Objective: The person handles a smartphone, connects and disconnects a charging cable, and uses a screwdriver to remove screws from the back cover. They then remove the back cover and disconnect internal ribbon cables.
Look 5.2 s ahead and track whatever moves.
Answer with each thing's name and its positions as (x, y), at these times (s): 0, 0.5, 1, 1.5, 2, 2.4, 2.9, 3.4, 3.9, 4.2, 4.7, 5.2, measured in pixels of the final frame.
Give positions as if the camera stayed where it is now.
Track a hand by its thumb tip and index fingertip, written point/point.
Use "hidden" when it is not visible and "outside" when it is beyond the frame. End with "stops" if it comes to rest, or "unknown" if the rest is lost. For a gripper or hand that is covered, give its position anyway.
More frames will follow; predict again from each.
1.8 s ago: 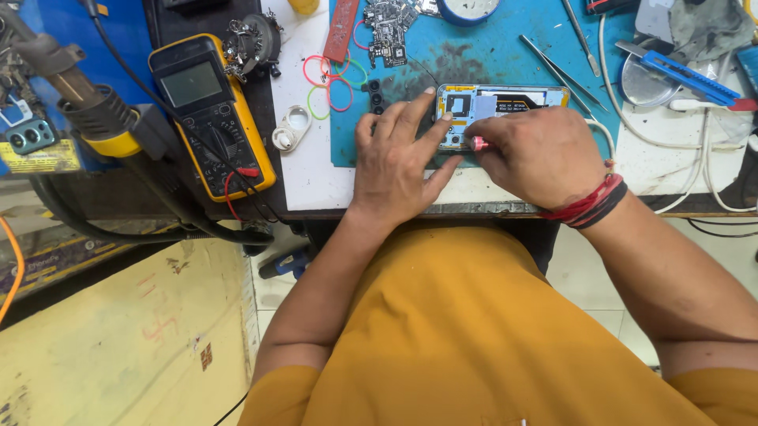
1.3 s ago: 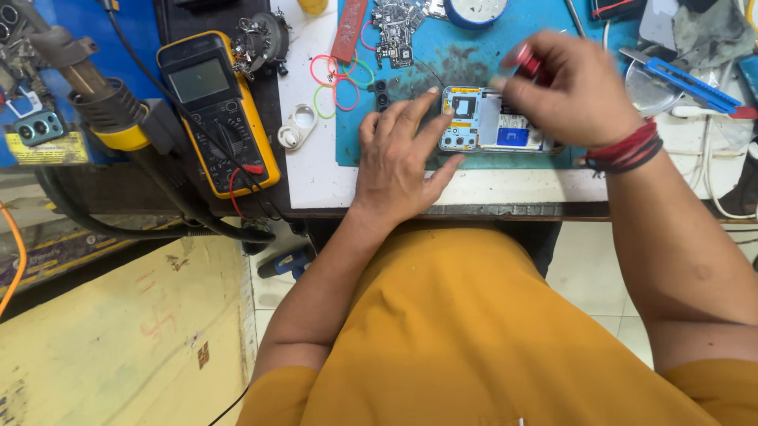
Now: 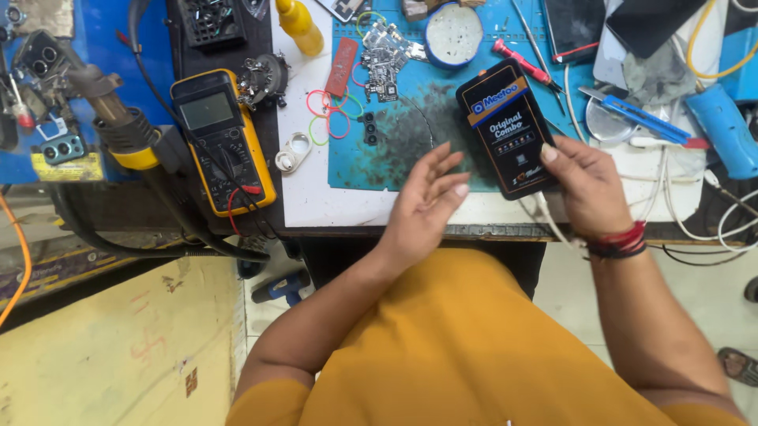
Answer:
light blue smartphone with open back: (509, 128) (462, 134) (437, 116) (445, 139) (448, 147) (484, 218) (491, 230) (487, 227) (486, 224) (485, 222) (484, 226) (479, 235)
white charging cable: (554, 227) (505, 243) (630, 199) stops
left hand: (464, 188)/(449, 143) (495, 159)/(458, 110) (474, 145)/(432, 89) (484, 170)/(437, 107) (487, 179)/(440, 110) (501, 264)/(480, 171) (504, 280)/(494, 185) (500, 273)/(491, 186) (501, 268)/(488, 183) (489, 257)/(482, 180) (469, 253)/(480, 186) (498, 250)/(490, 200)
right hand: (546, 152)/(527, 142) (508, 205)/(498, 181) (508, 218)/(503, 193) (499, 209)/(493, 196) (495, 215)/(511, 200) (515, 178)/(548, 159) (538, 187)/(545, 180) (544, 185)/(534, 176) (544, 187)/(527, 184) (537, 223)/(517, 218) (510, 296)/(491, 285) (495, 308)/(474, 296)

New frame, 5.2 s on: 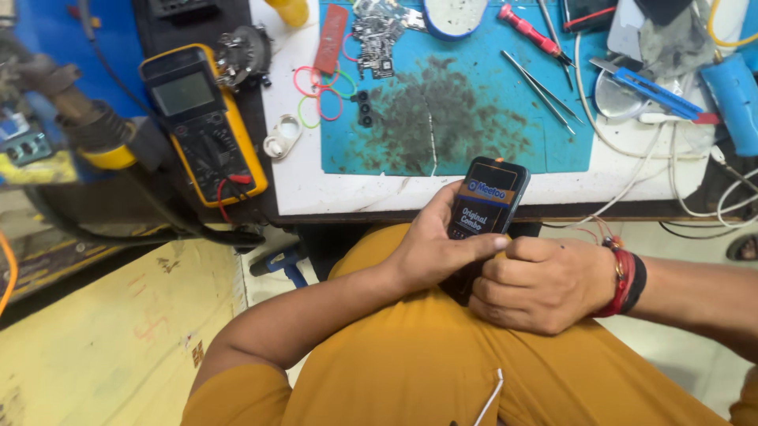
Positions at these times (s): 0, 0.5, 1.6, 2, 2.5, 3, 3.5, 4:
light blue smartphone with open back: (477, 225) (481, 235) (501, 146) (511, 219) (504, 229) (503, 214) (465, 224) (489, 177)
left hand: (498, 242)/(490, 186) (505, 231)/(493, 206) (511, 164)/(581, 103) (509, 241)/(548, 177) (513, 254)/(535, 191) (511, 248)/(520, 182) (409, 130)/(513, 154) (418, 127)/(512, 165)
right hand: (495, 304)/(474, 293) (505, 325)/(484, 311) (555, 166)/(544, 133) (522, 218)/(575, 192) (528, 253)/(536, 232) (549, 245)/(525, 218) (520, 208)/(508, 193) (474, 245)/(462, 228)

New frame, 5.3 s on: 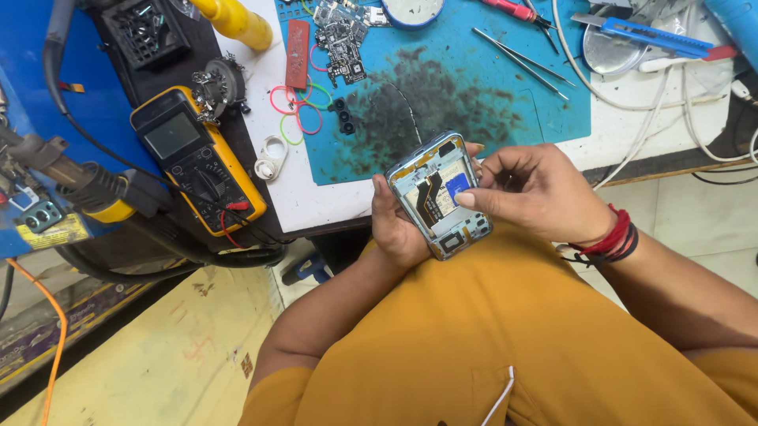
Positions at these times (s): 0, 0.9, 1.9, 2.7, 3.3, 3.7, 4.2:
light blue smartphone with open back: (439, 196) (413, 147) (394, 112) stops
red precision screwdriver: (515, 8) (515, 8) (516, 63) (501, 95) (481, 100) (477, 88) (472, 92)
thin metal pry tool: (541, 24) (541, 24) (485, 39) (515, 17) stops
left hand: (367, 175)/(461, 150) (331, 137)/(406, 90) (314, 102)/(389, 56) (317, 103)/(390, 54) (316, 98)/(388, 52) stops
right hand: (469, 200)/(477, 196) (527, 100)/(533, 92) (506, 56)/(508, 53) (501, 105)/(548, 68) (480, 110)/(499, 80) (487, 92)/(492, 65) (489, 89)/(492, 57)

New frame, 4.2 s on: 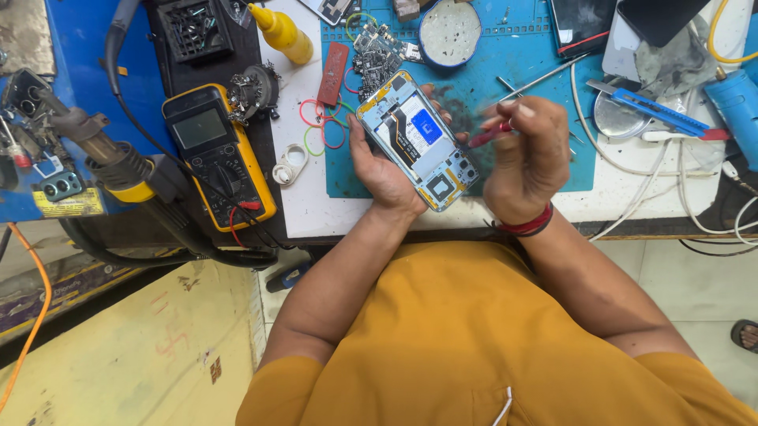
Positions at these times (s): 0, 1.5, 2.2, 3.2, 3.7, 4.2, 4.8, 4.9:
light blue smartphone with open back: (417, 141) (414, 143) (413, 147) (420, 149) (424, 153) stops
red precision screwdriver: (491, 134) (501, 72) stops
left hand: (347, 118)/(414, 85) (339, 122)/(419, 88) (346, 122)/(420, 89) (351, 119)/(428, 96) (352, 121)/(432, 100) (359, 124)/(433, 100) (358, 128)/(427, 99) (357, 127)/(425, 99)
right hand: (510, 133)/(517, 106) (472, 116)/(483, 99) (450, 182)/(466, 160) (451, 183)/(463, 157) (451, 171)/(463, 156) (454, 169)/(467, 169) (452, 173)/(471, 182) (451, 173)/(472, 182)

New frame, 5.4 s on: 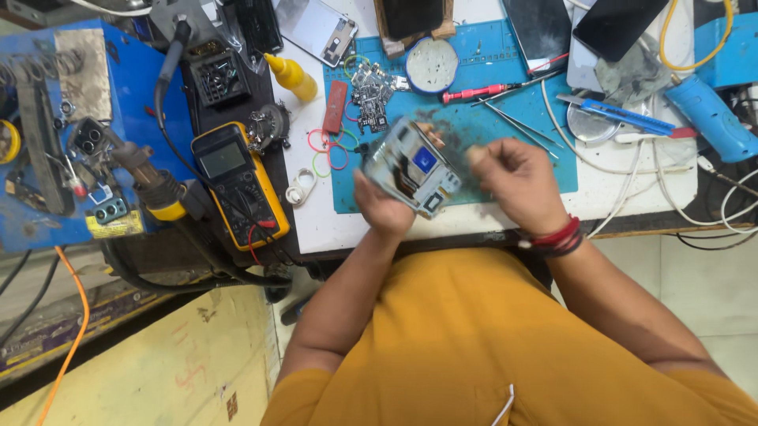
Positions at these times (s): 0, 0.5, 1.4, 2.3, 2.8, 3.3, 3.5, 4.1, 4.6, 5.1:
light blue smartphone with open back: (411, 168) (463, 208) (453, 165) (456, 170) (458, 164) (471, 166) (471, 164) (467, 163) (450, 166) (450, 170)
left hand: (358, 171)/(414, 122) (472, 272)/(502, 200) (484, 217)/(425, 128) (486, 219)/(418, 136) (483, 210)/(417, 130) (470, 206)/(432, 132) (472, 210)/(430, 130) (465, 212)/(446, 128) (442, 212)/(452, 143) (448, 211)/(437, 133)
right hand: (466, 156)/(465, 167) (483, 171)/(451, 165) (481, 171)/(488, 125) (490, 148)/(498, 113) (499, 127)/(494, 110) (512, 141)/(507, 114) (497, 129)/(496, 103) (464, 163)/(456, 106) (447, 172)/(453, 106) (447, 183)/(448, 112)

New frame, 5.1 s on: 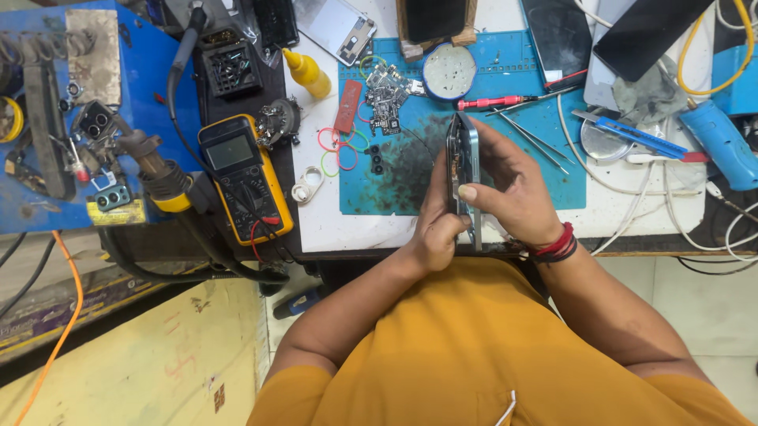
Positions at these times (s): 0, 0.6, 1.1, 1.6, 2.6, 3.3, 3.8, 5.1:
light blue smartphone with open back: (464, 180) (436, 175) (439, 167) (441, 190) (457, 225) (454, 222) (458, 231) (437, 188)
left hand: (459, 220)/(453, 141) (396, 163)/(398, 104) (410, 152)/(412, 118) (398, 160)/(417, 129) (415, 194)/(444, 170) (416, 193)/(443, 168) (437, 198)/(449, 177) (391, 153)/(426, 122)
right hand: (462, 192)/(466, 121) (450, 233)/(462, 165) (445, 225)/(461, 167) (469, 205)/(469, 189) (475, 212)/(482, 200) (475, 207)/(487, 178) (445, 258)/(460, 168) (486, 140)/(475, 128)

